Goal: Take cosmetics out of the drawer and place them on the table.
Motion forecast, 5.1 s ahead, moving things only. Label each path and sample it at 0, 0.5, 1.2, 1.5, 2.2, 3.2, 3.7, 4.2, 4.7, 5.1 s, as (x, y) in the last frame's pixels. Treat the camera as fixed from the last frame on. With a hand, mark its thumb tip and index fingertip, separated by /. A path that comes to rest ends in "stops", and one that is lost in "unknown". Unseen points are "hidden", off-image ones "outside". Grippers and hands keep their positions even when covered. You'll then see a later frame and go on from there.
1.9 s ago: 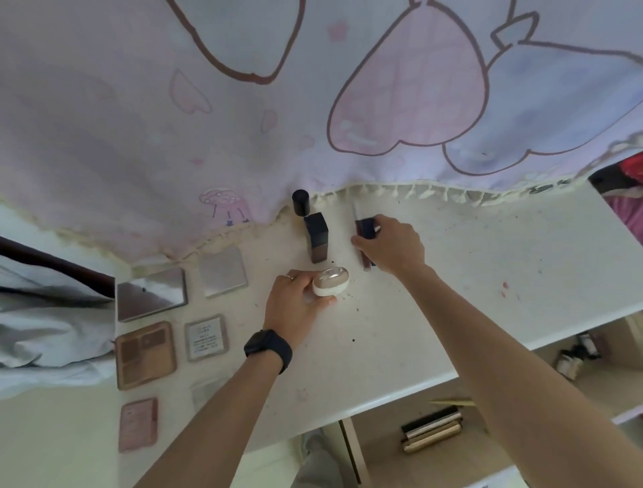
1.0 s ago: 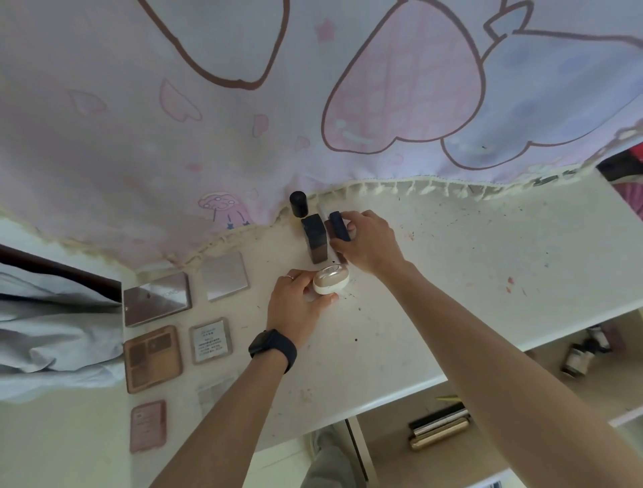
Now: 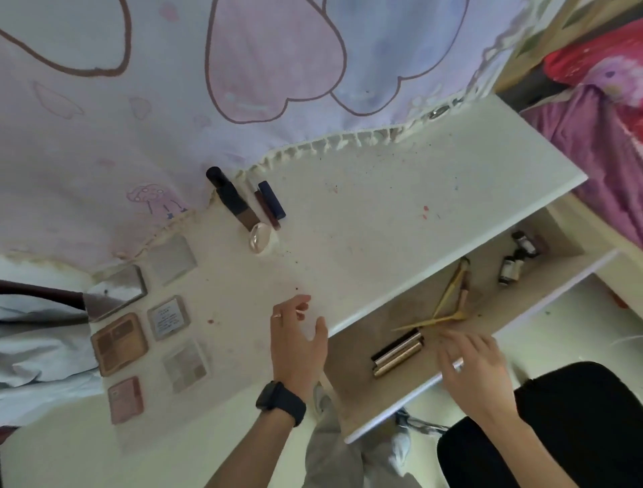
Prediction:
gold and silver makeup tubes: (398, 357) (409, 346) (397, 357) (393, 357) (354, 319) (345, 294) (348, 279) (339, 236) (284, 193) (281, 199)
pair of black makeup pens: (395, 345) (395, 345) (395, 345) (395, 345) (385, 367) (411, 303) (369, 276) (357, 234) (298, 183) (297, 198)
left hand: (322, 319)/(312, 297) (404, 356)/(398, 343) (390, 365)/(389, 354) (387, 362)/(384, 359) (361, 317)/(364, 316) (351, 293)/(349, 284) (359, 278)/(355, 275) (311, 259)/(306, 276) (269, 245)/(255, 235) (268, 244)/(255, 233)
right hand: (444, 351)/(441, 340) (458, 354)/(454, 353) (457, 357)/(453, 355) (460, 355)/(453, 352) (404, 362)/(401, 360) (411, 317)/(401, 318) (356, 283)/(353, 283) (345, 245)/(341, 243) (293, 193)/(300, 195) (298, 188)/(301, 190)

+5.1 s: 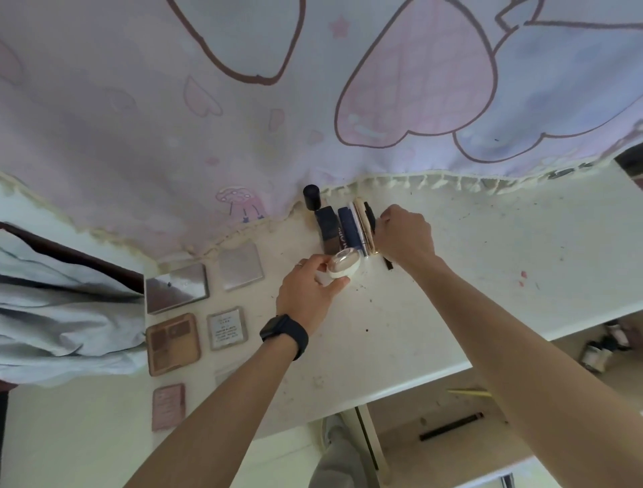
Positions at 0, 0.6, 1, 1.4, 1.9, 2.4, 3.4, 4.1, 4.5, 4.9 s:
thin black eyeliner pencil: (451, 427) (451, 427) (451, 427) (451, 427) (451, 427) (470, 422) hidden (497, 404) (452, 379) (414, 413)
yellow makeup brush with light bristles: (471, 392) (471, 392) (471, 392) (471, 392) (471, 392) (471, 392) (500, 391) (495, 376) (448, 346) (420, 394)
yellow makeup brush with dark bristles: (526, 361) (526, 361) (526, 361) (526, 361) (526, 361) (526, 361) (526, 361) (524, 372) (506, 386) (467, 418)
left hand: (346, 275)/(332, 259) (348, 275)/(333, 260) (343, 275)/(331, 260) (337, 286)/(325, 264) (414, 382)/(420, 368) (462, 423)/(460, 419) (488, 388)/(485, 383) (504, 398)/(498, 391) (456, 365)/(452, 360) (436, 389)/(428, 404)
right hand: (385, 221)/(385, 222) (388, 235)/(382, 218) (388, 240)/(382, 225) (405, 269)/(406, 249) (499, 413)/(489, 400) (537, 436)/(532, 441) (533, 435)/(532, 440) (537, 375)/(522, 358) (528, 396)/(505, 380) (473, 420)/(453, 394)

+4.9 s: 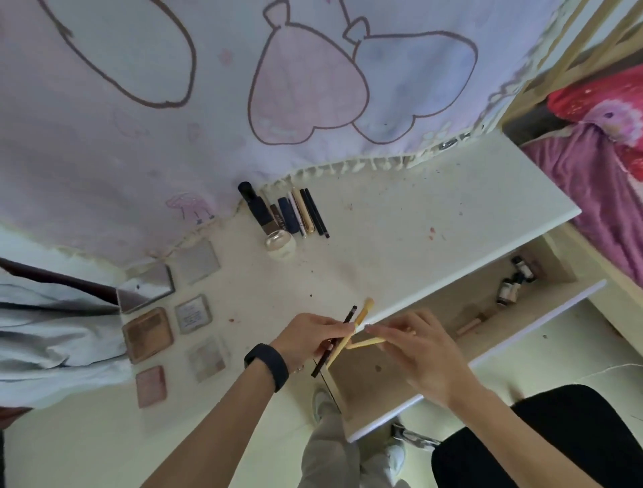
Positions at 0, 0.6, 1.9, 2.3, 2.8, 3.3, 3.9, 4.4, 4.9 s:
thin black eyeliner pencil: (335, 341) (217, 337) (271, 293) (351, 219) (316, 202) (319, 208) (310, 204) stops
yellow makeup brush with light bristles: (350, 333) (286, 315) (276, 313) stops
yellow makeup brush with dark bristles: (379, 340) (288, 311) stops
left hand: (355, 323)/(354, 338) (221, 316)/(228, 326) (268, 282)/(271, 287) (256, 269)/(250, 251) (244, 278)/(250, 242) (245, 281)/(250, 243) (346, 333)/(362, 314) (475, 334)/(477, 336) (486, 319)/(480, 325)
right hand: (383, 340)/(368, 326) (277, 313)/(283, 320) (276, 314)/(277, 314) (350, 233)/(347, 255) (327, 214)/(330, 205) (333, 224)/(326, 216) (437, 361)/(430, 350) (530, 351)/(519, 326) (528, 314)/(530, 311)

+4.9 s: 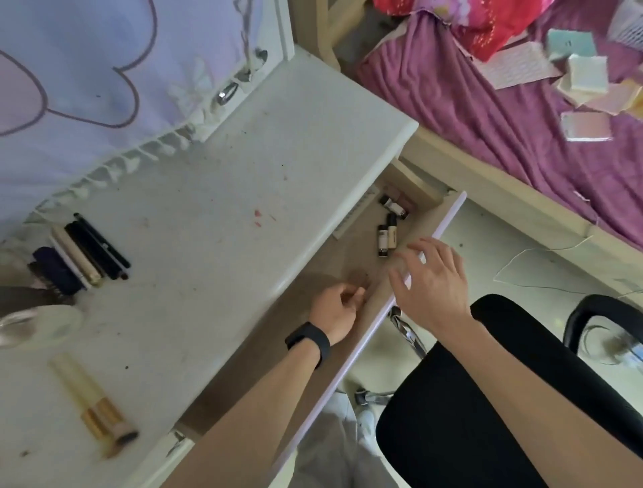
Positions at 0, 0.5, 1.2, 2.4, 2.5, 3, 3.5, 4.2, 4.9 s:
slim beige-pink concealer tube: (360, 293) (301, 252) (150, 228) (101, 234) stops
pair of small black-capped bottles: (387, 236) (381, 234) (273, 282) (105, 221) (112, 225) stops
small white bottle with black cap: (394, 206) (394, 206) (394, 206) (394, 206) (394, 206) (394, 206) (358, 283) (305, 243) (141, 198)
frosted pink lip gloss: (402, 199) (402, 199) (402, 199) (402, 199) (402, 199) (402, 199) (402, 199) (409, 195) (326, 189)
left hand: (362, 288)/(362, 295) (298, 260)/(301, 266) (152, 231)/(148, 236) (105, 254)/(95, 228) (111, 250)/(94, 220) (292, 301)/(306, 274) (344, 289)/(357, 268) (309, 241)/(313, 228) (147, 188)/(141, 190)
right hand: (399, 267)/(402, 260) (389, 242)/(386, 248) (255, 280)/(270, 293) (126, 215)/(120, 209) (145, 216)/(133, 210) (368, 307)/(364, 290) (378, 313)/(373, 292) (403, 218)/(405, 201) (316, 188)/(323, 198)

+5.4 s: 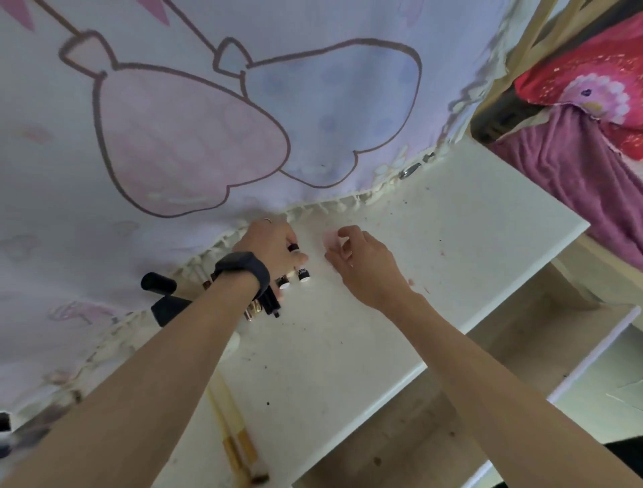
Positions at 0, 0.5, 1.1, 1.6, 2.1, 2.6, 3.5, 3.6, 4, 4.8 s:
frosted pink lip gloss: (334, 246) (309, 256) stops
clear false eyelash box: hidden hidden hidden (503, 294) (487, 303) (574, 330) (444, 194) stops
left hand: (306, 257)/(296, 247) (290, 248)/(289, 239) (442, 303)/(440, 271) (461, 334)/(465, 291) (455, 332)/(464, 289) (461, 334)/(465, 291) (373, 342)/(366, 298) stops
right hand: (329, 249)/(337, 239) (324, 249)/(315, 243) (515, 350)/(512, 337) (486, 304)/(502, 304) (484, 298)/(488, 300) (583, 337)/(589, 337) (452, 199)/(453, 222) (448, 198)/(451, 222) (446, 197)/(475, 196) (569, 421)/(573, 420)

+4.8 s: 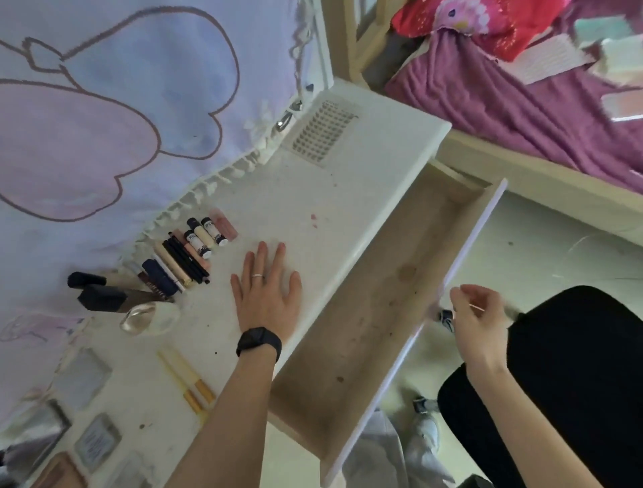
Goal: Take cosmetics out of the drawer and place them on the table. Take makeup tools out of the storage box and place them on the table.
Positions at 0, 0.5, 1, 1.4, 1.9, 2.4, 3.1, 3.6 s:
wooden drawer with lilac front: (387, 307) (393, 304) (375, 291) (364, 279) (362, 278) (470, 267) hidden hidden
left hand: (291, 273)/(278, 245) (291, 274)/(282, 247) (293, 275)/(282, 246) (294, 275)/(283, 245) (294, 277)/(281, 248) outside unknown
right hand: (454, 285)/(462, 286) (446, 288)/(433, 288) (411, 275)/(417, 269) (375, 262)/(384, 258) (371, 277)/(374, 265) unknown

